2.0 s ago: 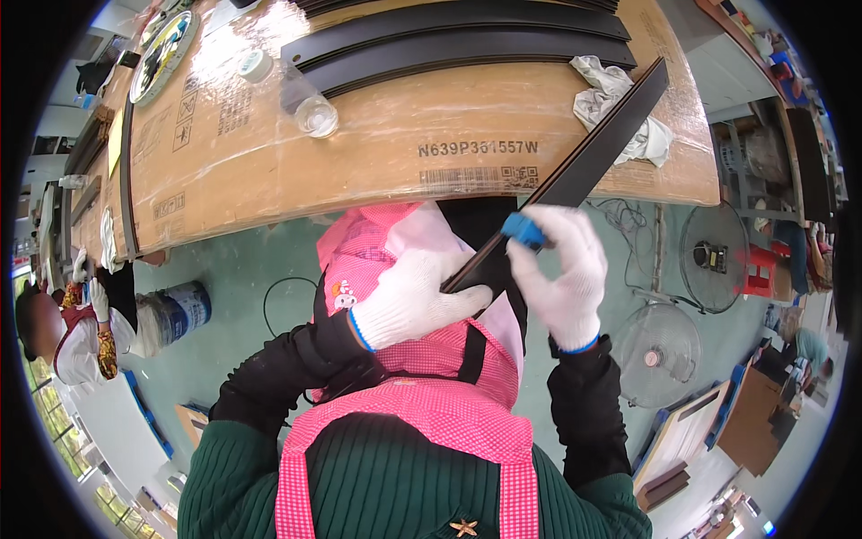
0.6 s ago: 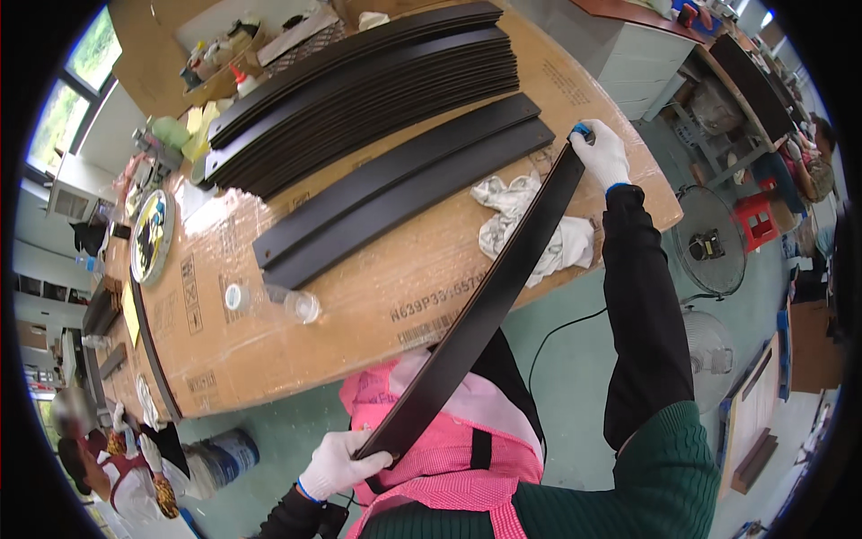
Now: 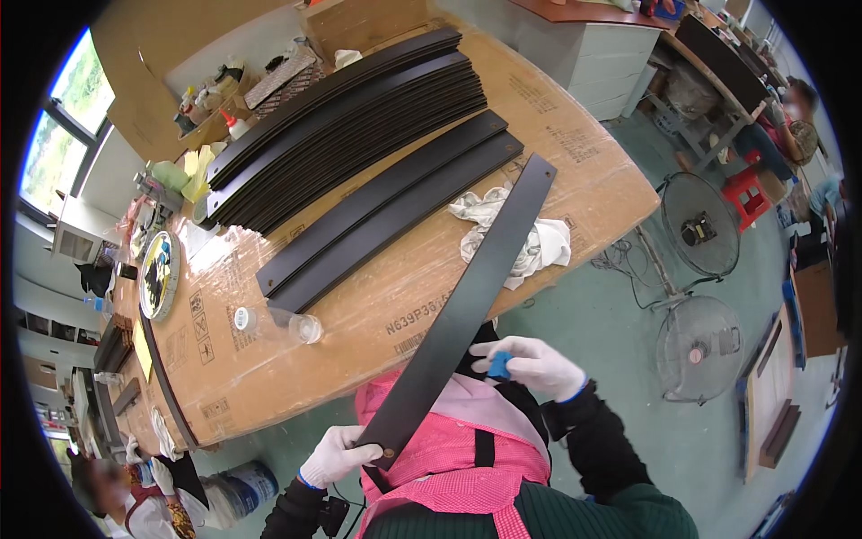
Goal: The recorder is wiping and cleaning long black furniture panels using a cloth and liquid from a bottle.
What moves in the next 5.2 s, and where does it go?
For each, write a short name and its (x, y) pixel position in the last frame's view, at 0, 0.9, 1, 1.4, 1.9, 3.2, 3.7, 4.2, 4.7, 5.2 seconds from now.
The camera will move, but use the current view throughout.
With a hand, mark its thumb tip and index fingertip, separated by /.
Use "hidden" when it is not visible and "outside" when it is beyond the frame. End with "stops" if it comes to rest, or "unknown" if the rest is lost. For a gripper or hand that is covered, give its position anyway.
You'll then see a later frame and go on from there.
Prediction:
long black panel: (471, 303) (307, 169) (306, 145) (321, 119) (320, 112) stops
long black panel: (381, 189) (381, 189) (381, 189) (381, 189) (373, 198) (485, 291) (488, 275) (497, 245) (511, 298) (455, 293)
small blue block: (500, 364) (331, 130) (326, 114) (377, 207) (435, 223) (438, 250) stops
white cloth: (512, 236) (512, 236) (512, 236) (512, 236) (512, 236) (494, 302) (550, 225) (635, 185) (616, 259) (562, 294)
left hand: (379, 451)/(386, 446) (172, 272)/(190, 282) (176, 234)/(190, 251) (193, 198)/(203, 207) (291, 290)/(270, 252) (384, 372)/(367, 331) (389, 373)/(372, 334) (422, 357)/(400, 322) (415, 413)/(393, 374) (379, 424)/(353, 388)
right hand: (506, 363)/(487, 355) (355, 122)/(341, 119) (348, 104)/(337, 104) (398, 201)/(389, 201) (445, 229)/(446, 220) (509, 278)/(513, 263) (543, 211)/(552, 201) (644, 186)/(649, 162) (635, 236)/(632, 227) (572, 259)/(569, 246)

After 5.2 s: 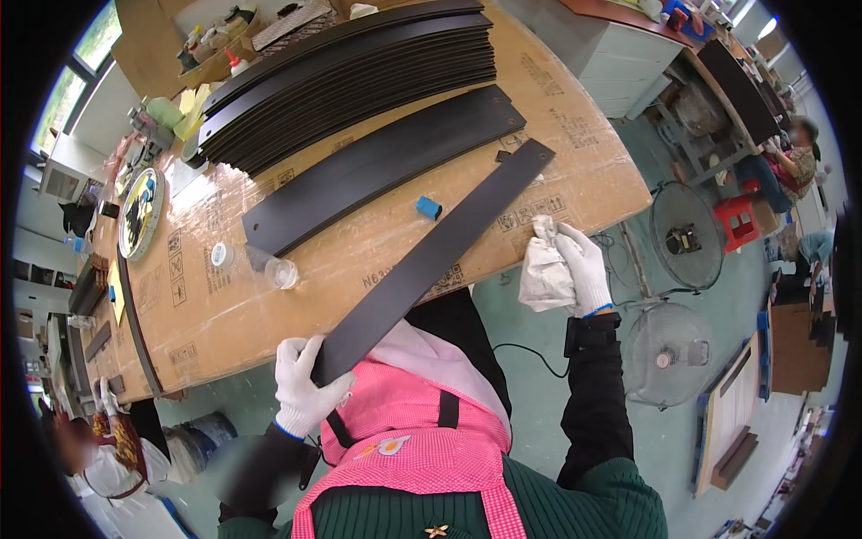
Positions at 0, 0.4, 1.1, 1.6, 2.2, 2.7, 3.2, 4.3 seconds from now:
long black panel: (438, 252) (452, 258) (454, 254) (459, 252) (443, 262) (398, 280) (413, 275) (429, 271)
white cloth: (544, 269) (498, 245) (497, 253) (538, 225) (552, 223) (429, 284) (345, 316) (512, 252)
left hand: (345, 379)/(323, 338) (346, 339)/(333, 297) (339, 346)/(328, 305) (343, 341)/(333, 300) (351, 334)/(341, 293) (327, 350)/(296, 300) (329, 343)/(296, 291) (344, 345)/(338, 301)
right hand: (558, 239)/(556, 226) (500, 234)/(505, 222) (513, 236)/(515, 222) (549, 207)/(548, 194) (562, 211)/(562, 191) (448, 267)/(445, 237) (377, 303)/(359, 273) (514, 227)/(516, 233)

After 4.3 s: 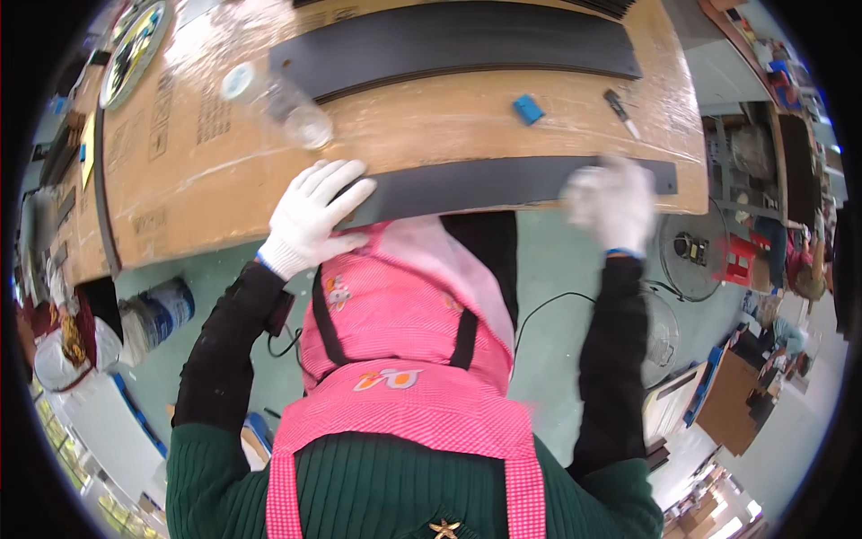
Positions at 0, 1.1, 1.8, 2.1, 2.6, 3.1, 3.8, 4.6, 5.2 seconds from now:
long black panel: (505, 183) (584, 220) (553, 210) (529, 188) (506, 193) (500, 194) (450, 177) (660, 202) (660, 202)
white cloth: (589, 197) (499, 275) (620, 174) (642, 160) (376, 237) (403, 264) (602, 189) (587, 190) (636, 181)
clear plastic bottle with white cap: (280, 108) (280, 108) (280, 108) (280, 108) (280, 108) (280, 108) (280, 108) (435, 97) (625, 164)
left hand: (356, 238)/(367, 183) (392, 269)/(410, 322) (357, 233)/(383, 285) (313, 200)/(358, 227) (338, 193)/(373, 204) (339, 180)/(383, 210) (257, 200)/(268, 211) (402, 133)/(398, 62) (565, 164)/(588, 131)
right hand: (588, 168)/(584, 174) (510, 269)/(515, 244) (627, 163)/(630, 145) (655, 144)/(661, 144) (383, 243)/(370, 196) (406, 266)/(396, 248) (619, 175)/(629, 162) (606, 174)/(610, 170) (655, 166)/(659, 169)

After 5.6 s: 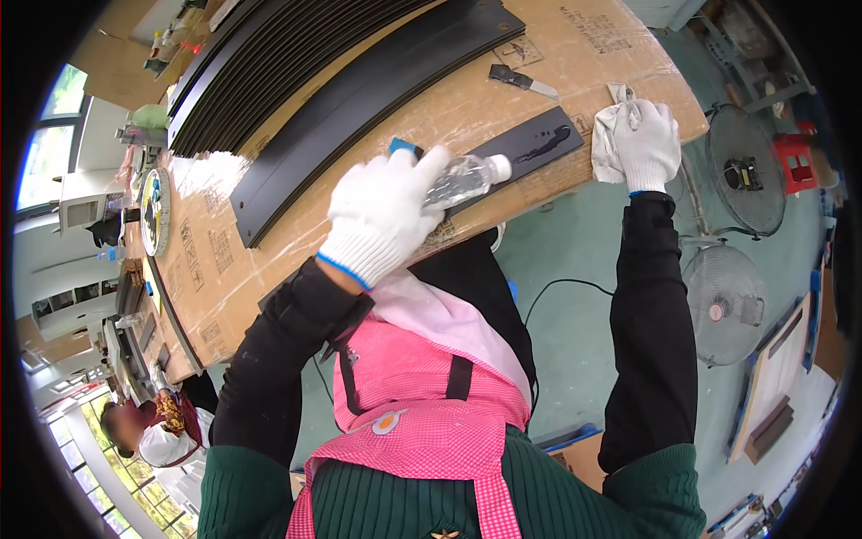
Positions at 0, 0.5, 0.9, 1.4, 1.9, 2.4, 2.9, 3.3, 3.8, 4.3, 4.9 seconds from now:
long black panel: (451, 205) (451, 205) (451, 205) (451, 205) (451, 205) (393, 227) (390, 227) (388, 225) (394, 227) (392, 227) (401, 221)
white cloth: (612, 139) (608, 138) (610, 137) (635, 139) (484, 201) (574, 161) (540, 182) (527, 200) (530, 175) (497, 215) (572, 141)
clear plastic bottle with white cap: (454, 182) (498, 142) (518, 157) (271, 200) (249, 238) stops
left hand: (435, 206)/(441, 164) (478, 168)/(477, 127) (493, 182)/(491, 145) (332, 209)/(291, 162) (302, 241)/(280, 221) (322, 273)/(292, 259) (321, 274)/(293, 260) (319, 276)/(291, 262) (322, 272)/(294, 259) (314, 277)/(293, 267) (321, 273)/(295, 263)
right hand: (622, 107)/(634, 105) (622, 108)/(634, 107) (623, 108)/(637, 106) (640, 104)/(647, 100) (483, 166)/(494, 151) (581, 123)/(594, 112) (548, 156)/(550, 131) (534, 175)/(542, 157) (524, 155)/(524, 123) (512, 163)/(521, 152) (576, 106)/(587, 100)

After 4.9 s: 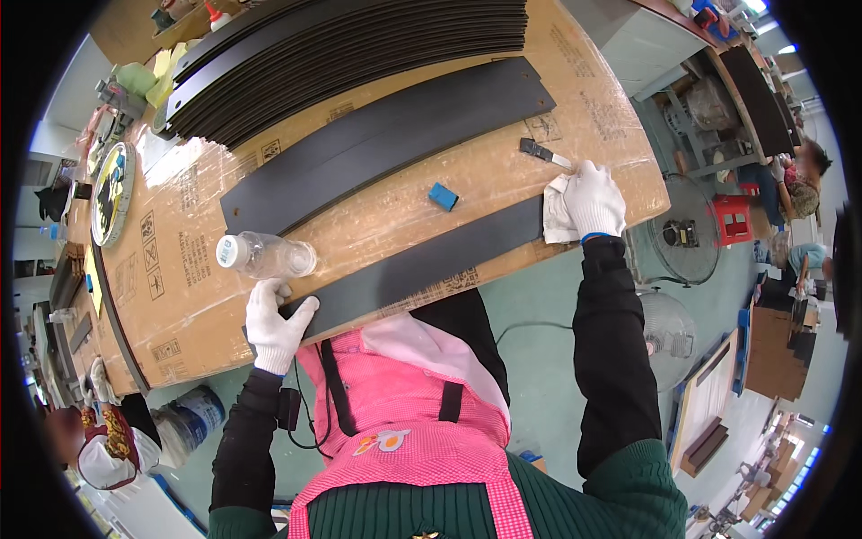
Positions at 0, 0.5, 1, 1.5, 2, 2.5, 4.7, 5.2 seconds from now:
long black panel: (426, 263) (424, 261) (417, 266) (424, 262) (418, 261) (419, 260) (396, 270) (390, 274)
white cloth: (562, 208) (531, 224) (608, 185) (581, 213) (606, 197) (616, 195) (413, 284) (356, 307)
left hand: (311, 303)/(284, 289) (309, 302)/(283, 290) (305, 303)/(281, 291) (308, 298)/(285, 284) (305, 298)/(282, 287) (309, 293)/(285, 280) (318, 291)/(297, 273) (279, 353)/(246, 308)
right hand: (572, 180)/(579, 176) (541, 194)/(544, 183) (623, 154)/(632, 156) (581, 191)/(591, 186) (603, 169)/(616, 176) (612, 170)/(623, 165) (406, 266)/(402, 238) (351, 298)/(335, 266)

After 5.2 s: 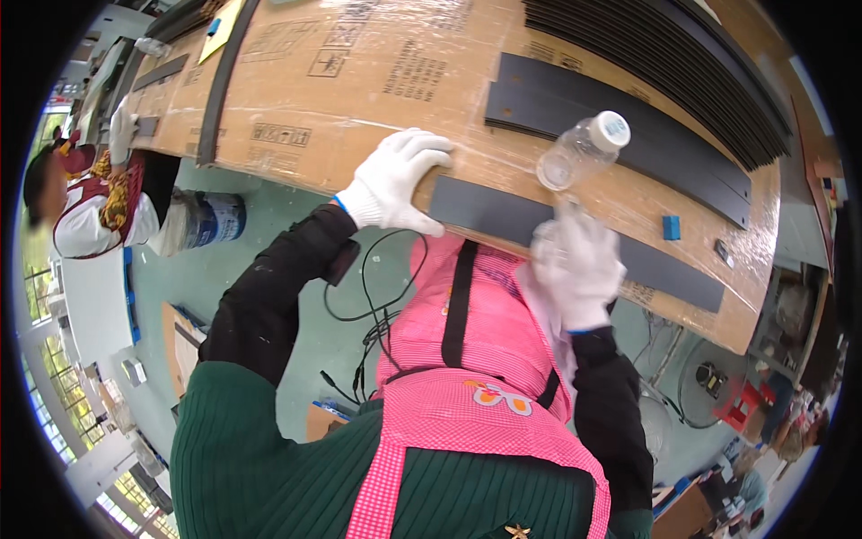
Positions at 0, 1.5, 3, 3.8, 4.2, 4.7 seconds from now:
long black panel: (586, 244) (596, 246) (638, 326) (641, 300) (724, 214) (732, 54)
white cloth: (556, 249) (517, 228) (645, 320) (708, 301) stops
left hand: (437, 226)/(448, 159) (434, 220)/(448, 157) (567, 287)/(552, 347) (531, 324)/(552, 268) (561, 219)/(654, 128) outside
right hand: (557, 237)/(570, 202) (502, 234)/(510, 208) (655, 312)/(657, 310) (725, 294)/(727, 295) (724, 304)/(728, 302) (718, 300)/(720, 300)

